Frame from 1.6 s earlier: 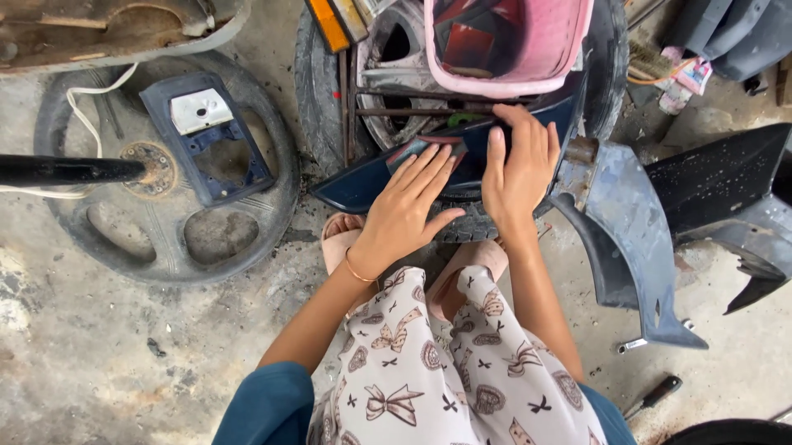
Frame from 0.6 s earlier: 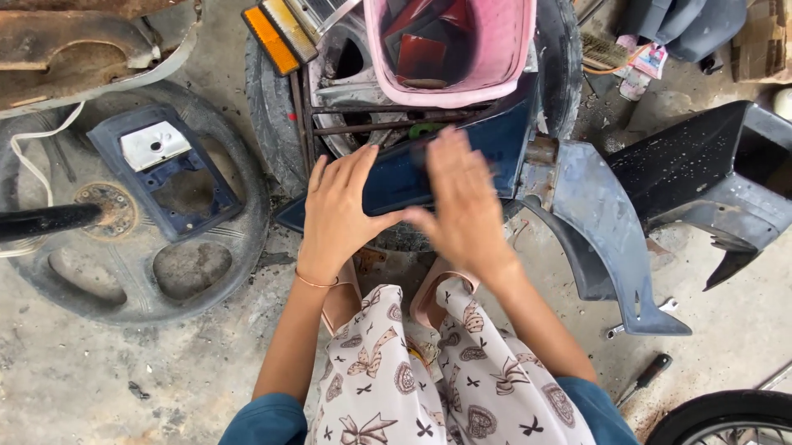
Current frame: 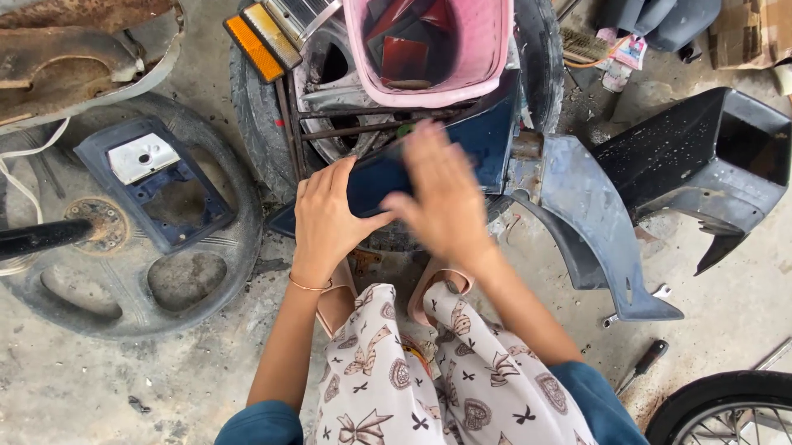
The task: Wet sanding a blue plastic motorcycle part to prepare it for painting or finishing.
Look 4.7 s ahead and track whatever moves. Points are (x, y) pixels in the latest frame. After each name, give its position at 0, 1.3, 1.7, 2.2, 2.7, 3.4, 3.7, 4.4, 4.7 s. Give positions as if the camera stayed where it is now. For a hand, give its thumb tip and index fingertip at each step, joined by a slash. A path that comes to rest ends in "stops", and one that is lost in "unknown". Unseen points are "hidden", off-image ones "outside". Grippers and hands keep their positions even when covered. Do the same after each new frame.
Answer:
blue plastic motorcycle fender: (406, 171) (428, 163) (425, 166) (415, 180) (440, 193) (442, 208) (440, 207) (426, 170) (426, 167)
folded red and gray sandpaper: (421, 138) (394, 187) (407, 141) (426, 153) (533, 129) (546, 175) (546, 171) (405, 172) (498, 101)
left hand: (395, 212)/(356, 157) (389, 208)/(352, 161) (394, 210)/(352, 163) (402, 227)/(360, 180) (405, 242)/(366, 205) (400, 263)/(366, 225) (401, 261)/(367, 224) (404, 221)/(355, 168) (405, 215)/(354, 165)
right hand: (378, 206)/(407, 139) (349, 258)/(374, 178) (361, 206)/(391, 143) (384, 227)/(415, 153) (489, 188)/(533, 122) (498, 220)/(549, 170) (497, 216)/(550, 166) (391, 225)/(401, 164) (499, 115)/(490, 93)

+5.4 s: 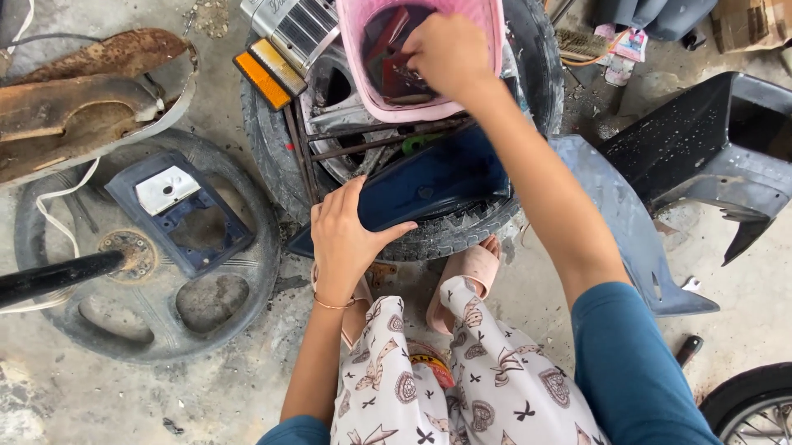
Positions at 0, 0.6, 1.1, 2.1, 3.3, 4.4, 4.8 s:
blue plastic motorcycle fender: (433, 177) (433, 175) (439, 176) (445, 160) (442, 178) (414, 184) (421, 186)
folded red and gray sandpaper: (402, 64) (458, 168) (469, 160) (407, 152) (395, 166) (320, 233) (399, 188)
left hand: (414, 224)/(364, 180) (416, 226)/(370, 178) (418, 224)/(372, 176) (382, 210)/(346, 161) (427, 210)/(414, 162) (346, 253)/(328, 227) (425, 217)/(409, 186)
right hand: (412, 59)/(402, 53) (462, 180)/(462, 173) (463, 177)/(465, 176) (370, 215)/(387, 159) (455, 181)/(435, 150) (423, 165)/(435, 134) (423, 165)/(437, 131)

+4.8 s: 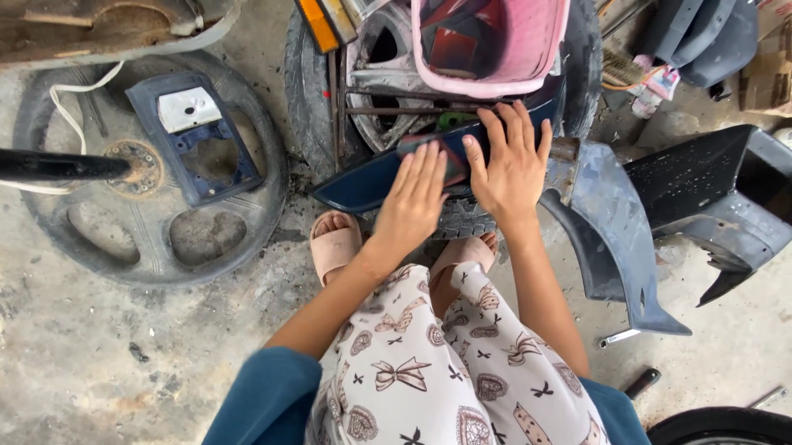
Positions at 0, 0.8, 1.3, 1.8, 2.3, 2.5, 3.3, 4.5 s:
folded red and gray sandpaper: (433, 158) (349, 193) (354, 188) (353, 194) (328, 184) (353, 190) (414, 170) (431, 153)
left hand: (449, 193)/(445, 157) (347, 212)/(359, 187) (393, 216)/(365, 182) (402, 232)/(365, 190) (379, 217)/(334, 175) (374, 212)/(363, 188) (466, 233)/(421, 161) (482, 223)/(443, 147)

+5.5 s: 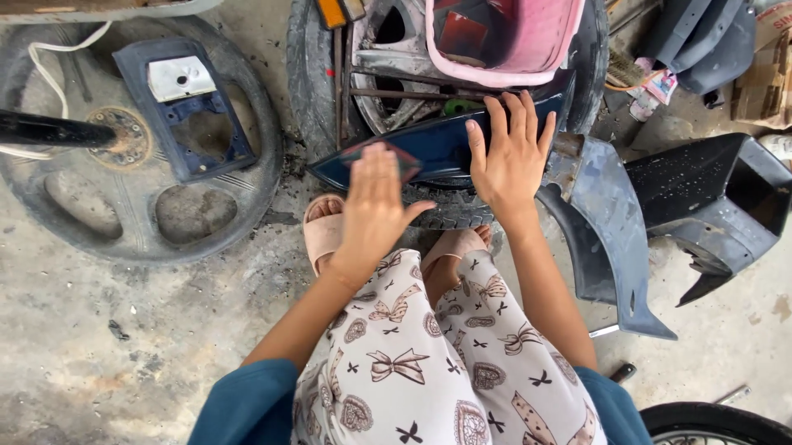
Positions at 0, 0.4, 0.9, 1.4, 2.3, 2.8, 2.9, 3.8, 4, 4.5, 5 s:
blue plastic motorcycle fender: (452, 146) (493, 136) (493, 136) (493, 136) (493, 136) (495, 130) (493, 133) (495, 144) (487, 144) (499, 145) (491, 148)
folded red and gray sandpaper: (382, 159) (407, 130) (450, 140) (472, 123) (475, 93) (558, 96) (546, 102) (473, 120) (519, 109) (568, 117) (515, 144)
left hand: (436, 208)/(393, 156) (374, 120)/(396, 121) (416, 124)/(442, 130) (382, 99)/(452, 105) (390, 121)/(423, 71) (447, 174)/(431, 115) (449, 177)/(430, 114) (445, 188)/(427, 126) stops
right hand: (467, 123)/(489, 100) (605, 139)/(549, 78) (519, 114)/(500, 103) (485, 127)/(485, 130) (481, 103)/(483, 106) (554, 115)/(563, 103) (492, 132)/(531, 104) (425, 189)/(456, 122) (467, 170)/(507, 112) (509, 162)/(551, 113) (458, 216)/(496, 149)

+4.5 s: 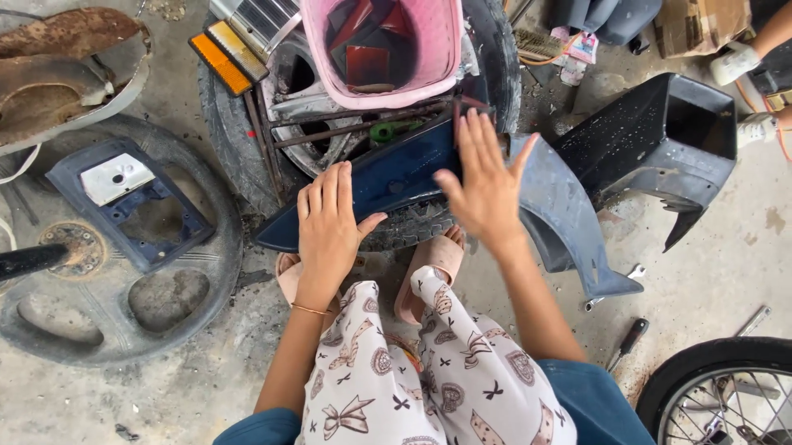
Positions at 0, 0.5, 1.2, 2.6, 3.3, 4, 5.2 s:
blue plastic motorcycle fender: (408, 167) (403, 171) (398, 172) (396, 178) (404, 177) (397, 180) (404, 174)
folded red and gray sandpaper: (471, 119) (432, 157) (436, 140) (392, 157) (473, 106) (420, 150) (446, 164)
right hand: (430, 175)/(457, 118) (399, 240)/(418, 165) (388, 213)/(423, 146) (363, 241)/(383, 163) (421, 173)/(461, 109) (397, 228)/(412, 155) (426, 232)/(437, 165)

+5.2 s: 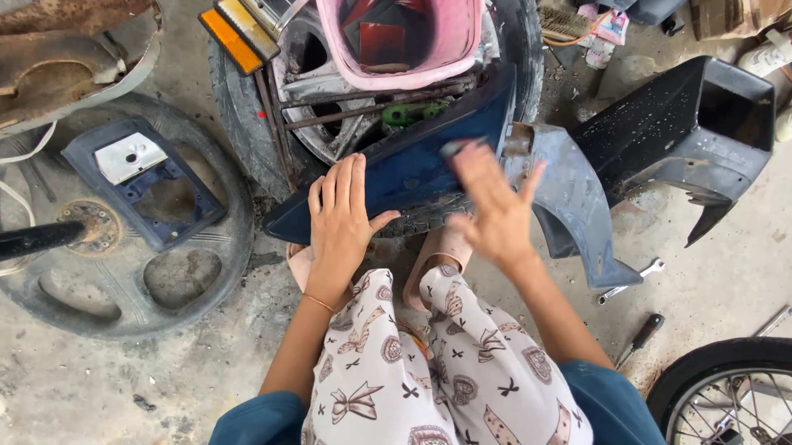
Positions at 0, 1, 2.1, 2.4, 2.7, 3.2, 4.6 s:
blue plastic motorcycle fender: (418, 161) (426, 149) (415, 158) (409, 160) (423, 145) (428, 143) (410, 150)
folded red and gray sandpaper: (463, 151) (393, 166) (458, 103) (423, 125) (385, 152) (399, 159) (384, 26)
left hand: (402, 210)/(362, 158) (400, 206)/(361, 153) (399, 204)/(350, 155) (399, 205)/(350, 157) (389, 198)/(346, 147) (382, 187)/(352, 136) (386, 194)/(354, 135)
right hand: (439, 221)/(452, 152) (373, 249)/(383, 172) (414, 164)/(441, 110) (399, 189)/(415, 128) (362, 219)/(374, 156) (384, 218)/(388, 160) (392, 18)/(386, 16)

